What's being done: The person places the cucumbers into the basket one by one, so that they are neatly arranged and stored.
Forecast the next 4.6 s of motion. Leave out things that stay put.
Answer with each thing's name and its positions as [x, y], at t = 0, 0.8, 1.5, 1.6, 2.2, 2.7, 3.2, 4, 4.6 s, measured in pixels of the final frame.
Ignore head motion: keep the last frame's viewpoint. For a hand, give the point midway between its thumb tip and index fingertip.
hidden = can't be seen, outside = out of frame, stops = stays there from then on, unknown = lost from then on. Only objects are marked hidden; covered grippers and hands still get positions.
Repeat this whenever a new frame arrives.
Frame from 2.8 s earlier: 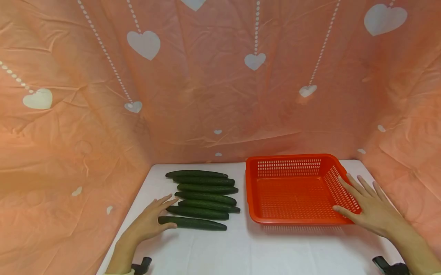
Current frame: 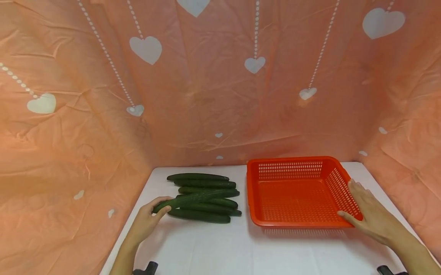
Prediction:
long dark green cucumber: [195, 199] [240, 193] [273, 194] [277, 194] [296, 202] [304, 206] [302, 217] stops
left hand: [170, 202] [214, 195] [247, 190] [252, 190] [272, 196] [281, 200] [281, 206] [233, 206] [206, 211]

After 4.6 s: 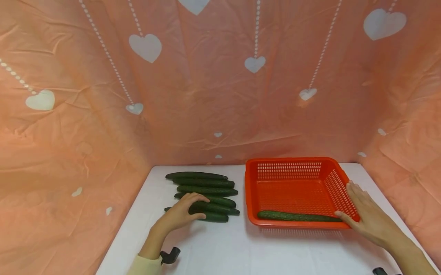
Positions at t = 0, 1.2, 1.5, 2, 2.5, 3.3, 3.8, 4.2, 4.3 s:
long dark green cucumber: [205, 216] [205, 216] [197, 215] [195, 219] [195, 221] [198, 204] [212, 197] [228, 195] [232, 195]
left hand: [205, 210] [173, 213] [174, 214] [174, 219] [174, 220] [177, 204] [190, 197] [205, 195] [209, 194]

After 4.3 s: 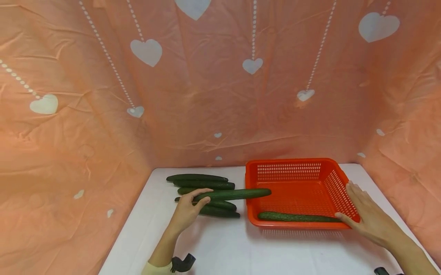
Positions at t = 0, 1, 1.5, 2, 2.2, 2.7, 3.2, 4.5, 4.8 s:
long dark green cucumber: [232, 195] [270, 194] [286, 196] [298, 201] [299, 202] [298, 207] [284, 181] stops
left hand: [210, 195] [249, 190] [267, 190] [279, 193] [281, 196] [280, 203] [274, 194] [202, 200] [194, 206]

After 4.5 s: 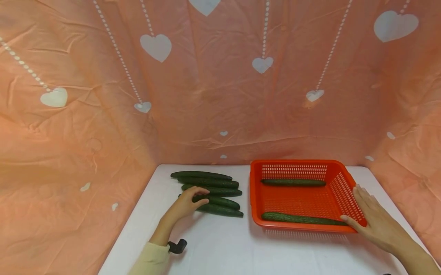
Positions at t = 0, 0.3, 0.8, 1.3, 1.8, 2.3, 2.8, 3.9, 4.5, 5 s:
long dark green cucumber: [213, 209] [213, 209] [213, 210] [213, 214] [212, 213] [207, 210] [207, 198] [242, 180] [271, 186] [295, 196]
left hand: [207, 198] [198, 203] [193, 209] [193, 211] [193, 210] [191, 207] [188, 198] [223, 180] [252, 184] [276, 191]

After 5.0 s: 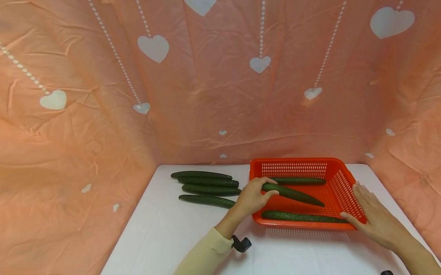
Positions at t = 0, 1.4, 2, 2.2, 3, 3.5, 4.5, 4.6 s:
left hand: [276, 189] [284, 193] [236, 187] [225, 188] [194, 195] [191, 199] [189, 209] [189, 208]

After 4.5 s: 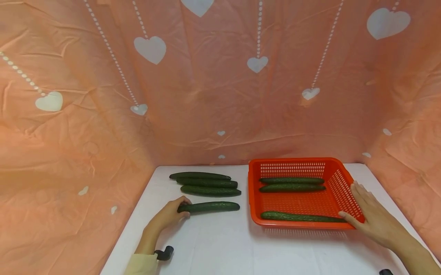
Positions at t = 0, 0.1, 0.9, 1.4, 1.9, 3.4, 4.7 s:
curved dark green cucumber: [209, 206] [208, 206] [210, 201] [214, 188] [230, 187] [294, 193] [296, 206]
left hand: [188, 210] [188, 209] [191, 202] [193, 193] [210, 190] [273, 190] [272, 190]

